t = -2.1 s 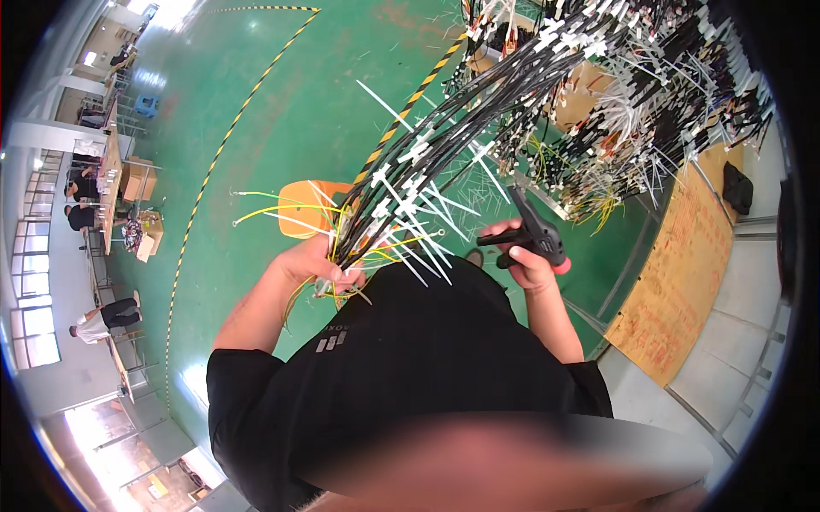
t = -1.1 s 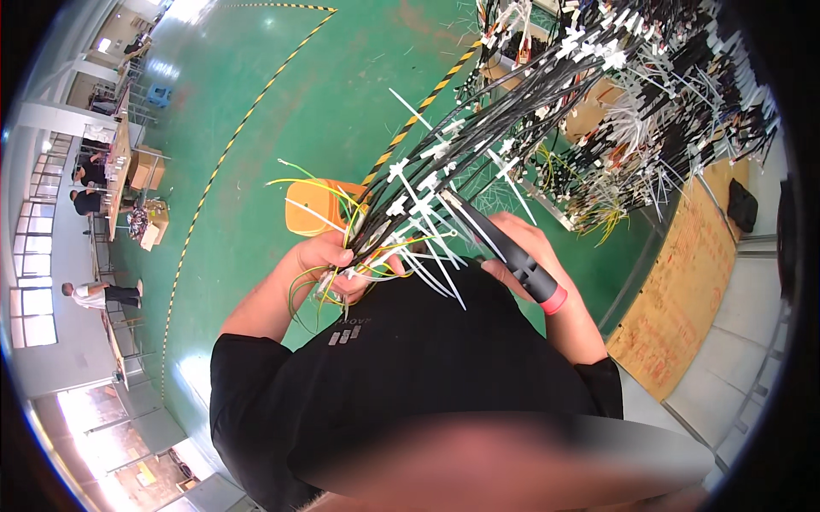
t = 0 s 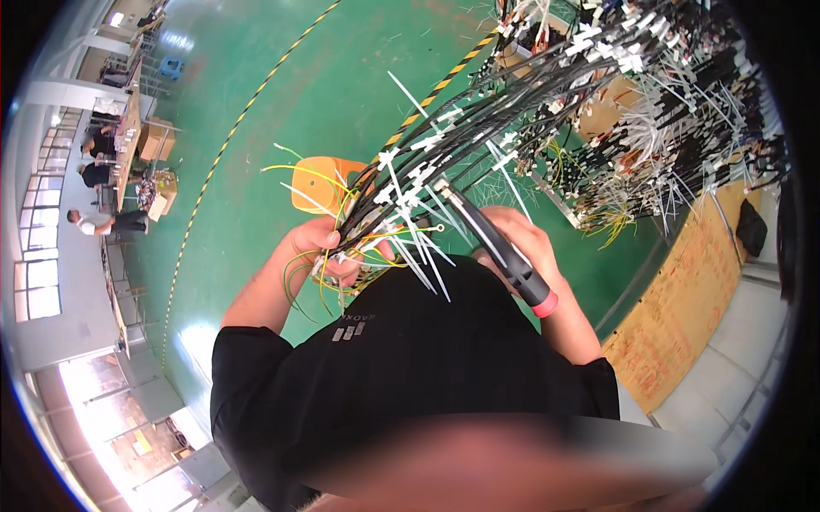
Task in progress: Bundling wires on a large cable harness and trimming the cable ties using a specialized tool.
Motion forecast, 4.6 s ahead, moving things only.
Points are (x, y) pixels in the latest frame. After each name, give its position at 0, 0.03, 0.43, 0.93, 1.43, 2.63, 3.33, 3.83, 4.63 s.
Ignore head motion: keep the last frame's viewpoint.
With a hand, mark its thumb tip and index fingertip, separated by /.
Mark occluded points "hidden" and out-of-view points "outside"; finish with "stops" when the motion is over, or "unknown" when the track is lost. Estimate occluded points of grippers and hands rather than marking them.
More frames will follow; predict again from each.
black cable tie gun with red end: (502, 253) (500, 253) (514, 256) (489, 244) (464, 244) (497, 243) (485, 231) (459, 230) (470, 238)
bundle of black cable harnesses with white ties: (429, 156) (428, 156) (428, 156) (408, 141) (409, 138) (424, 134) (423, 137) (413, 134) (388, 116)
left hand: (332, 238)/(387, 253) (332, 239)/(387, 254) (328, 238)/(387, 251) (320, 202)/(379, 226) (329, 191)/(381, 219) (350, 211)/(360, 201) (349, 220)/(358, 197) (350, 217)/(355, 188) (314, 180)/(355, 180)
right hand: (477, 258)/(479, 224) (477, 258)/(478, 224) (506, 239)/(509, 213) (462, 251)/(466, 221) (428, 242)/(437, 207) (459, 247)/(484, 204) (447, 241)/(460, 202) (427, 240)/(431, 204) (437, 243)/(450, 209)

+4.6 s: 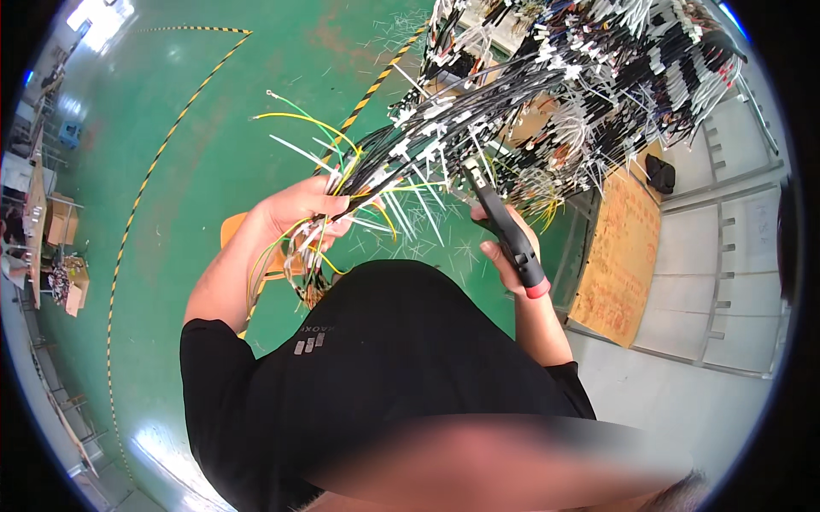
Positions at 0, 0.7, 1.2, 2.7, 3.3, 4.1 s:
black cable tie gun with red end: (507, 230) (508, 231) (475, 241) (503, 221) (570, 212) (531, 126)
bundle of black cable harnesses with white ties: (423, 133) (412, 144) (415, 147) (435, 142) (447, 149) (420, 136)
left hand: (352, 204)/(376, 205) (348, 190)/(379, 206) (353, 199)/(377, 210) (359, 210)/(385, 214) (369, 222)/(372, 191) (353, 167)/(364, 146)
right hand: (477, 244)/(482, 212) (479, 251)/(476, 226) (445, 255)/(439, 228) (478, 228)/(480, 200) (536, 219)/(544, 191) (518, 153)/(511, 142)

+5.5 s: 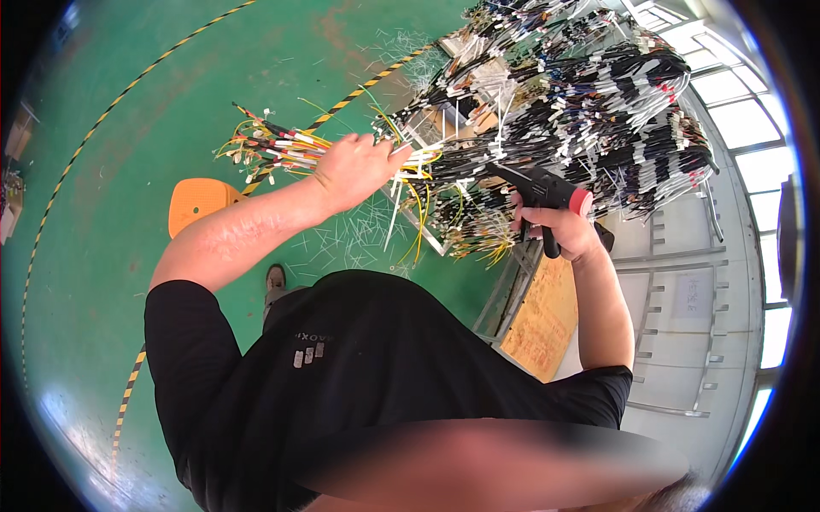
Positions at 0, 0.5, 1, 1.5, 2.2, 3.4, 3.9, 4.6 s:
black cable tie gun with red end: (543, 191) (516, 240) (511, 239) (500, 220) (499, 168) (504, 230) stops
bundle of black cable harnesses with white ties: (448, 160) (459, 158) (453, 171) (463, 177) (463, 164) (477, 143) (467, 147) (468, 150)
left hand: (379, 165)/(401, 147) (376, 166)/(397, 146) (378, 211)/(382, 188) (393, 214)/(399, 228) (351, 182)/(328, 145) (419, 178)/(412, 164) (411, 187)/(411, 172) (403, 195)/(418, 153)
right hand: (522, 212)/(518, 196) (511, 236)/(519, 214) (490, 244)/(489, 220) (482, 240)/(477, 211) (466, 174)/(471, 145) (482, 232)/(488, 213) (486, 237)/(492, 221) (476, 237)/(487, 215)

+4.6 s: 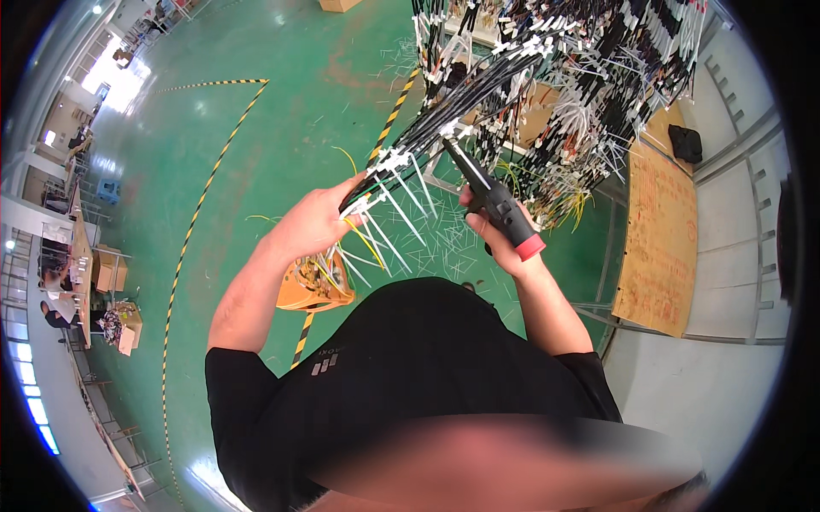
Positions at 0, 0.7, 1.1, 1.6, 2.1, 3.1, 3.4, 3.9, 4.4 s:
black cable tie gun with red end: (497, 202) (473, 213) (490, 209) (485, 213) (505, 190) (502, 203) (503, 202) (502, 191) (498, 187)
left hand: (362, 220)/(366, 175) (362, 228)/(375, 196) (364, 229)/(375, 204) (347, 221)/(365, 198) (335, 211)/(369, 184) (340, 217)/(374, 200) (341, 220)/(373, 207) (337, 207)/(373, 192) (330, 200)/(375, 192)
right hand: (468, 222)/(468, 195) (468, 218)/(467, 189) (464, 219)/(464, 189) (468, 210)/(477, 196) (477, 198)/(475, 170) (476, 219)/(471, 190) (471, 214)/(469, 192) (477, 204)/(479, 169) (471, 196)/(468, 161)

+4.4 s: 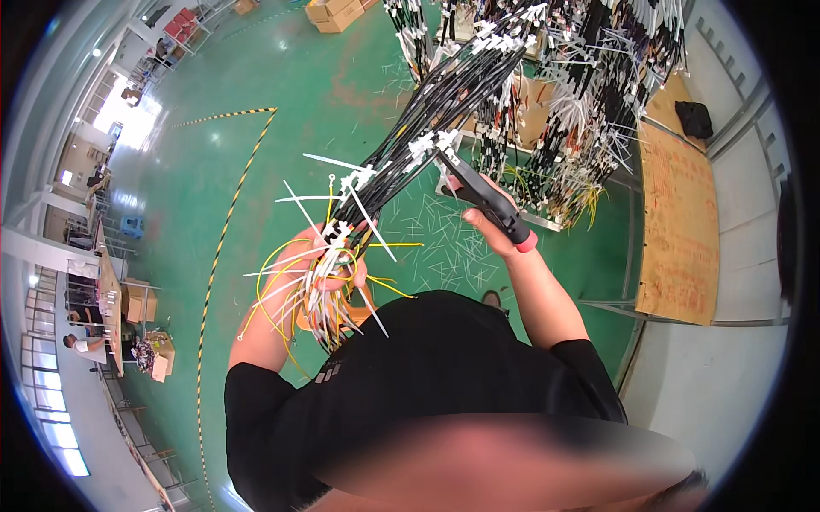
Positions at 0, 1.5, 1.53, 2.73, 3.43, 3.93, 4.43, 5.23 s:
black cable tie gun with red end: (489, 201) (516, 224) (520, 225) (486, 260) (497, 236) (503, 198) (528, 221) (531, 255)
bundle of black cable harnesses with white ties: (395, 164) (410, 175) (410, 175) (417, 193) (427, 197) (432, 202) (451, 199) (447, 209)
left hand: (321, 235)/(368, 221) (372, 258)/(382, 236) (373, 259)/(383, 237) (384, 256)/(389, 219) (398, 270)/(406, 247) (418, 247)/(429, 224) (429, 280)/(432, 222) (423, 268)/(421, 229)
right hand: (462, 214)/(457, 178) (494, 244)/(493, 210) (497, 246)/(495, 211) (453, 275)/(454, 253) (467, 261)/(460, 230) (454, 224)/(459, 213) (490, 243)/(490, 216) (511, 276)/(506, 250)

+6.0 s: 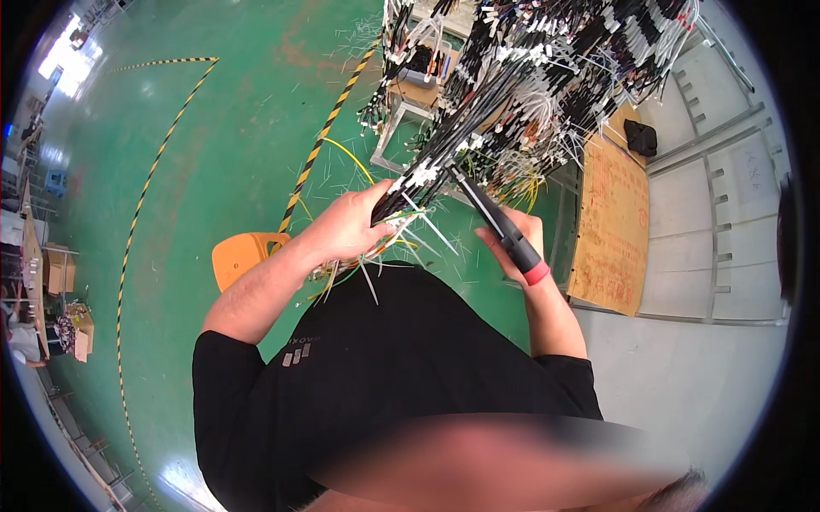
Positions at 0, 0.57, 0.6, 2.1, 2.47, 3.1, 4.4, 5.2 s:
black cable tie gun with red end: (505, 230) (457, 198) (451, 196) (436, 236) (473, 236) (495, 238) (492, 221) (481, 232)
bundle of black cable harnesses with white ties: (425, 169) (410, 181) (404, 180) (366, 170) (375, 172) (402, 191) (398, 188) (390, 190)
left hand: (393, 229)/(394, 189) (377, 233)/(383, 180) (375, 235)/(381, 179) (294, 262)/(313, 250) (321, 238)/(325, 239) (345, 266)/(353, 271) (341, 272)/(344, 266) (336, 266)/(335, 252)
right hand: (477, 231)/(498, 231) (444, 237)/(431, 208) (440, 234)/(425, 206) (448, 233)/(447, 211) (451, 252)/(454, 230) (476, 252)/(477, 226) (472, 243)/(469, 211) (456, 242)/(467, 233)

